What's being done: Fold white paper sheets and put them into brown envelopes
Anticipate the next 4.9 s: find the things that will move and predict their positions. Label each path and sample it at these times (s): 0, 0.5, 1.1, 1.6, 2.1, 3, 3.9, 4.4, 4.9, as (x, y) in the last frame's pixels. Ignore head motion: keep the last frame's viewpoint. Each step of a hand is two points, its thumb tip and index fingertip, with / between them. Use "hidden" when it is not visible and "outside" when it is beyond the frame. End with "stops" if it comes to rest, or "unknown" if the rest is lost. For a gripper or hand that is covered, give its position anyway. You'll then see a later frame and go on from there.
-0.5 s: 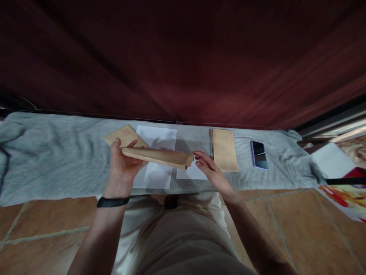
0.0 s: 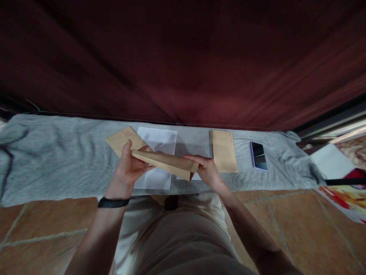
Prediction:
brown envelope: (166, 164) (165, 160) (164, 170) (170, 168) (160, 170) (155, 167) stops
folded white paper: (195, 175) (195, 175) (195, 175) (195, 175) (195, 175) (201, 165) (207, 156) (207, 158) (208, 159)
left hand: (131, 141)/(147, 147) (170, 182)/(153, 147) (170, 184)/(169, 157) (178, 178)/(187, 156) (163, 181)/(173, 157) (159, 182)/(165, 155) (186, 169)/(187, 169) (184, 171)/(182, 160) (161, 183)/(167, 158)
right hand: (195, 166)/(182, 158) (191, 162)/(184, 164) (187, 170)/(181, 170) (192, 170)/(191, 169) (189, 172)/(185, 166) (204, 167)/(202, 167) (210, 162)/(207, 159) (208, 168)/(203, 168) (211, 166)/(208, 167)

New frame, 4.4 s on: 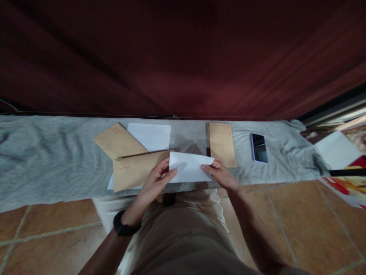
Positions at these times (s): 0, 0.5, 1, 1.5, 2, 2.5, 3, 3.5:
brown envelope: (143, 170) (145, 167) (148, 167) (148, 167) (150, 167) (151, 167) (155, 168) (158, 166)
folded white paper: (190, 167) (197, 163) (198, 158) (194, 164) (189, 162) (184, 163) (184, 160) hidden
left hand: (176, 171)/(174, 158) (156, 182)/(160, 155) (158, 178)/(163, 151) (159, 176)/(162, 152) (162, 176)/(165, 153) (163, 177)/(167, 153) (166, 178)/(170, 154) (167, 174)/(174, 153)
right hand: (202, 166)/(198, 165) (207, 164)/(204, 163) (208, 159)/(205, 158) (204, 164)/(203, 167) (200, 162)/(198, 162) (197, 160)/(198, 165) (185, 164)/(184, 164) (187, 163)/(185, 162)

